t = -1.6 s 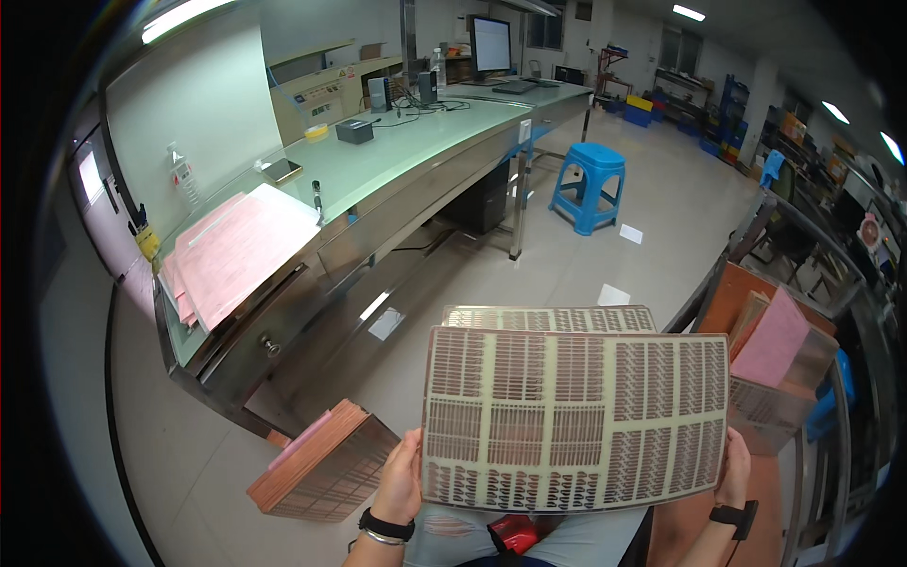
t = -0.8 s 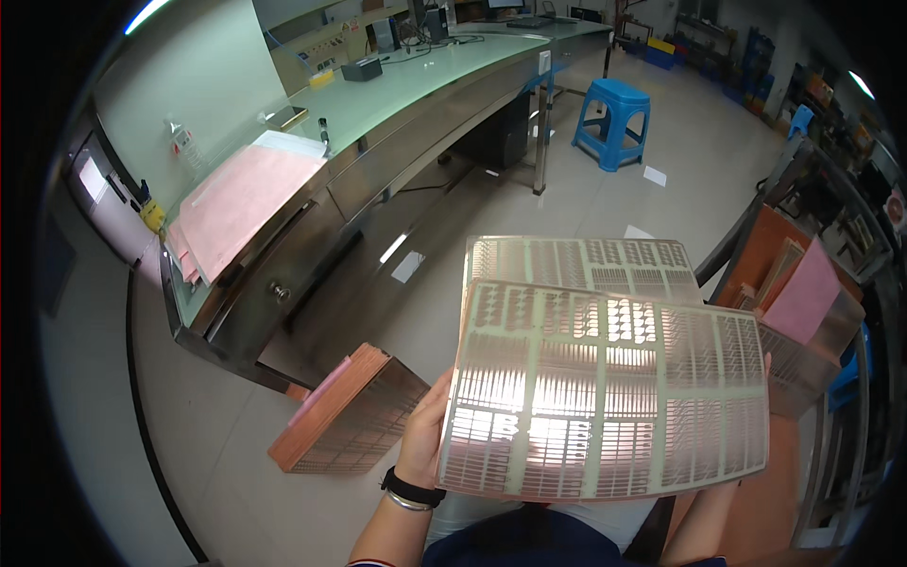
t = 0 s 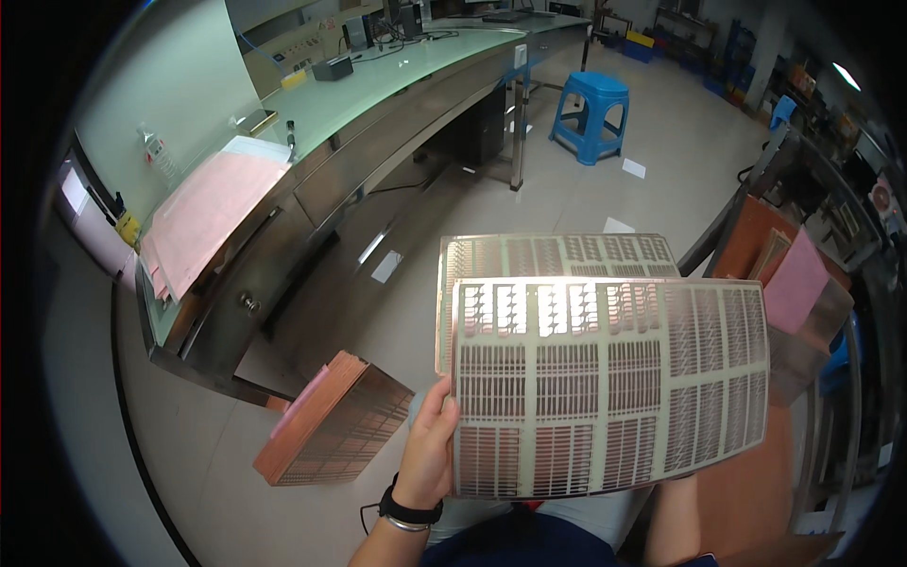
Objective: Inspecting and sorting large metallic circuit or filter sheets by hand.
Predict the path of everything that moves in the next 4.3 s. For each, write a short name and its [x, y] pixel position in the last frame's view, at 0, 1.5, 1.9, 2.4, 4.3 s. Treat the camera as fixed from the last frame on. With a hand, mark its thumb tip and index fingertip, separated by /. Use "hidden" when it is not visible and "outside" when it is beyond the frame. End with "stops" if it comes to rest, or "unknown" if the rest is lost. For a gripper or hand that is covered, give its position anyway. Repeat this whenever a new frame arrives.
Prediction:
copper-patterned circuit sheet: [612, 386] [586, 375] [594, 364] [597, 367] [581, 402]
left hand: [452, 399]/[463, 376] [407, 405]/[422, 403] [370, 396]/[395, 393] [365, 395]/[385, 392] [357, 374]/[382, 353]
right hand: [687, 384]/[677, 366] [756, 390]/[750, 363] [750, 388]/[736, 365] [740, 382]/[719, 362] [737, 379]/[723, 357]

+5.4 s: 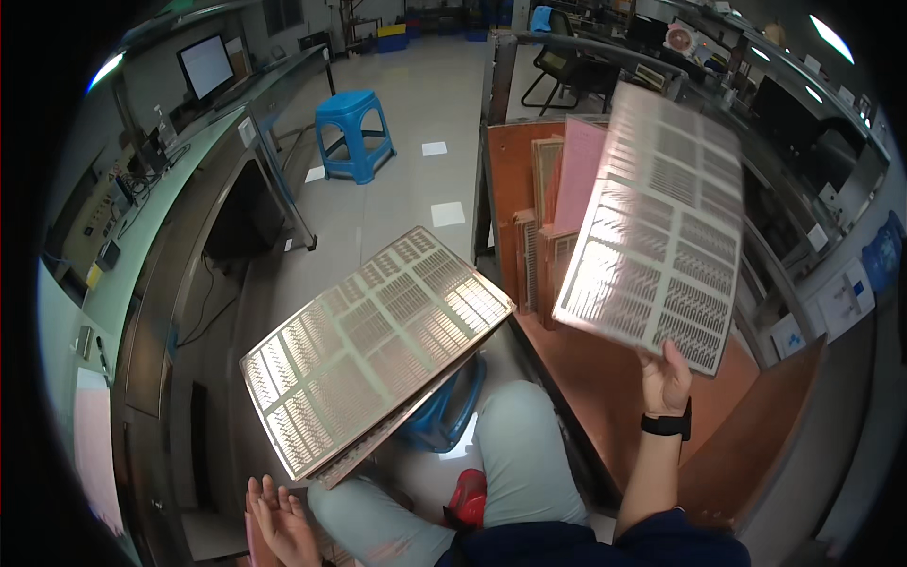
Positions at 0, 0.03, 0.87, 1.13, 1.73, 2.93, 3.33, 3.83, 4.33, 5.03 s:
copper-patterned circuit sheet: [663, 230] [663, 240] [618, 264] stops
copper-patterned circuit sheet: [376, 347] [376, 347] [376, 347] [376, 347] [376, 347] [388, 383] [350, 359] [349, 397] [366, 412] [373, 406]
left hand: [259, 502]/[247, 475] [260, 501]/[248, 476] [258, 503]/[253, 484] [255, 506]/[250, 485] [256, 488]/[249, 473] [254, 495]/[255, 476] [319, 473]/[310, 439] [287, 487]/[294, 472] [294, 483]/[298, 458] [293, 473]/[295, 447]
right hand: [677, 339]/[672, 317] [672, 340]/[673, 318] [552, 318]/[572, 293] [539, 327]/[555, 302] [561, 300]/[565, 280] [567, 345]/[545, 343] [520, 381]/[496, 372] [523, 385]/[498, 391] [483, 411]/[466, 406] [488, 397]/[474, 396]

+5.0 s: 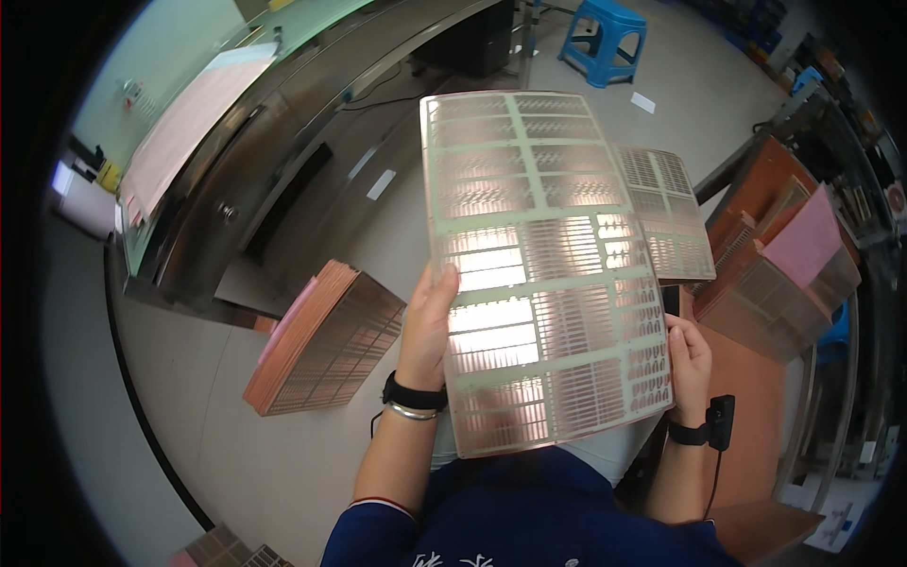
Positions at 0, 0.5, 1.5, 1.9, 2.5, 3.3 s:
copper-patterned circuit sheet: [546, 262] [554, 245] [588, 234] [624, 165] [639, 206] [608, 251]
left hand: [451, 266]/[462, 244] [465, 279]/[472, 251] [481, 312]/[490, 273] [454, 206]/[460, 177] [516, 160]/[536, 136] [504, 240]/[518, 222]
right hand: [676, 327]/[658, 318] [682, 326]/[655, 330] [713, 314]/[701, 302] [772, 288]/[761, 267] [757, 202]/[755, 177] [724, 239]/[697, 213]

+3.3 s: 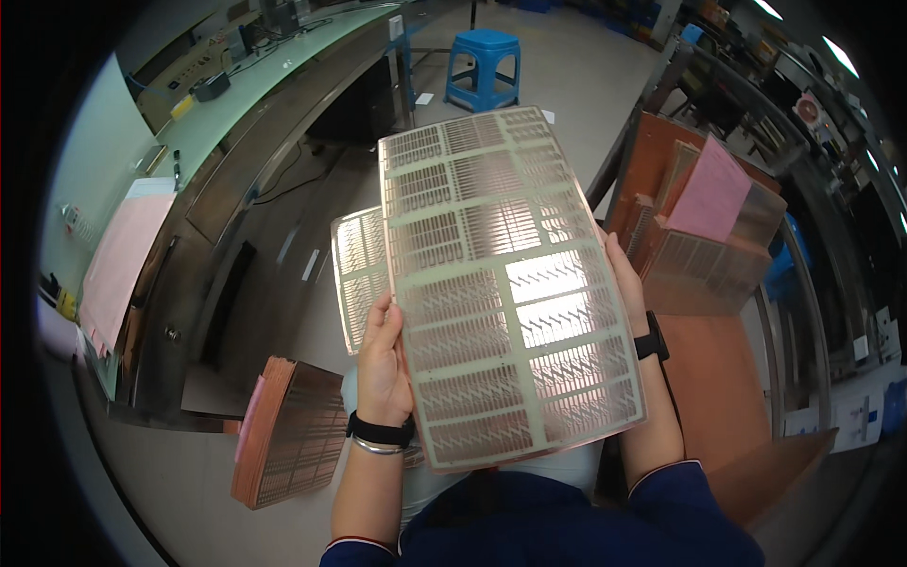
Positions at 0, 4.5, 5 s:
copper-patterned circuit sheet: [503, 283] [469, 316] [469, 316]

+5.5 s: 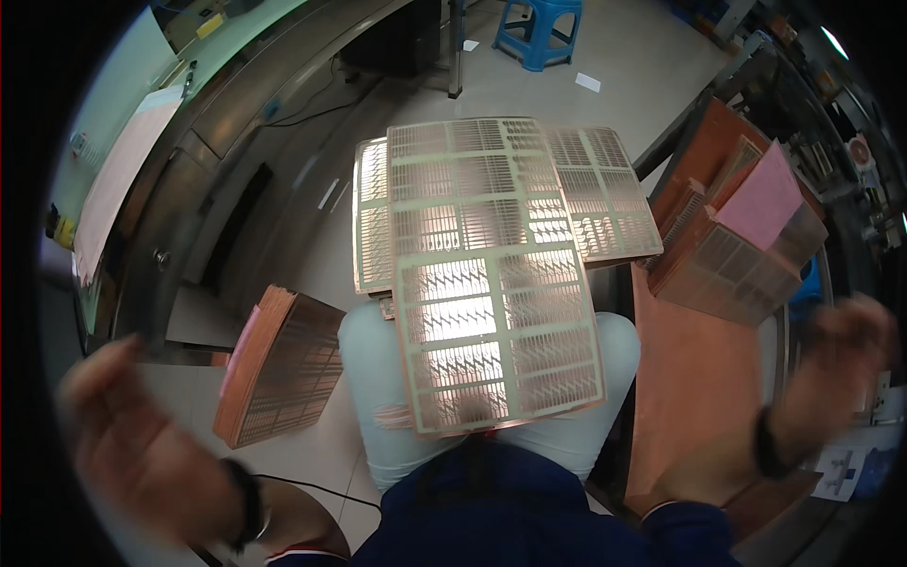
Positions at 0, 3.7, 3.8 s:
right hand: [858, 345]/[855, 319] [821, 482]/[852, 422] [768, 366]/[776, 326]

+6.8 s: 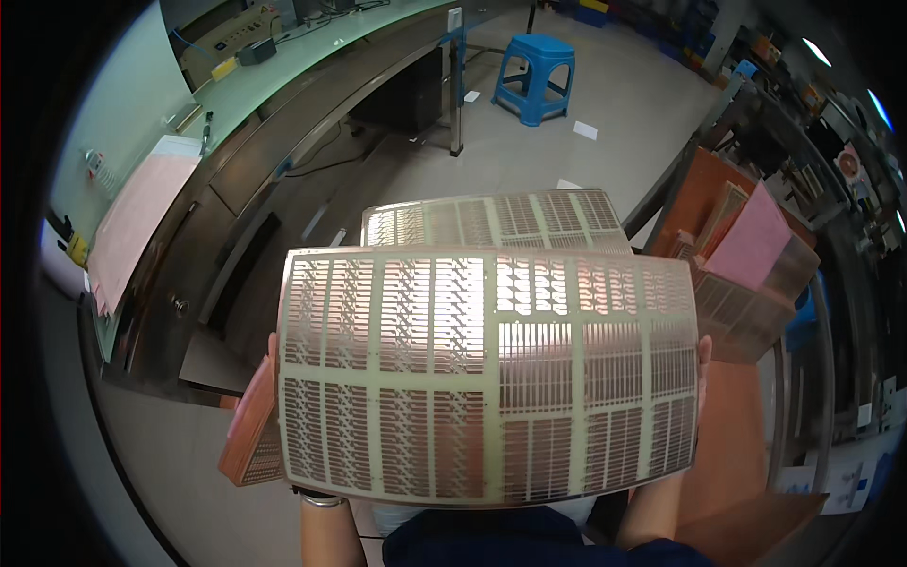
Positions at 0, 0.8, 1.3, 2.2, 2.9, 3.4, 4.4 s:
copper-patterned circuit sheet: [489, 376] [465, 268] [508, 317] [533, 321] [497, 364] [498, 358] [509, 384]
left hand: [272, 358]/[309, 331] [429, 402]/[423, 360] [413, 408]/[422, 371] [382, 400]/[402, 383] [307, 389]/[326, 383] [291, 392]/[304, 380] [352, 396]/[364, 365]
right hand: [695, 355]/[692, 331] [627, 374]/[604, 343] [635, 369]/[602, 348] [729, 354]/[718, 332] [692, 358]/[671, 346] [679, 363]/[667, 345] [701, 351]/[681, 331]

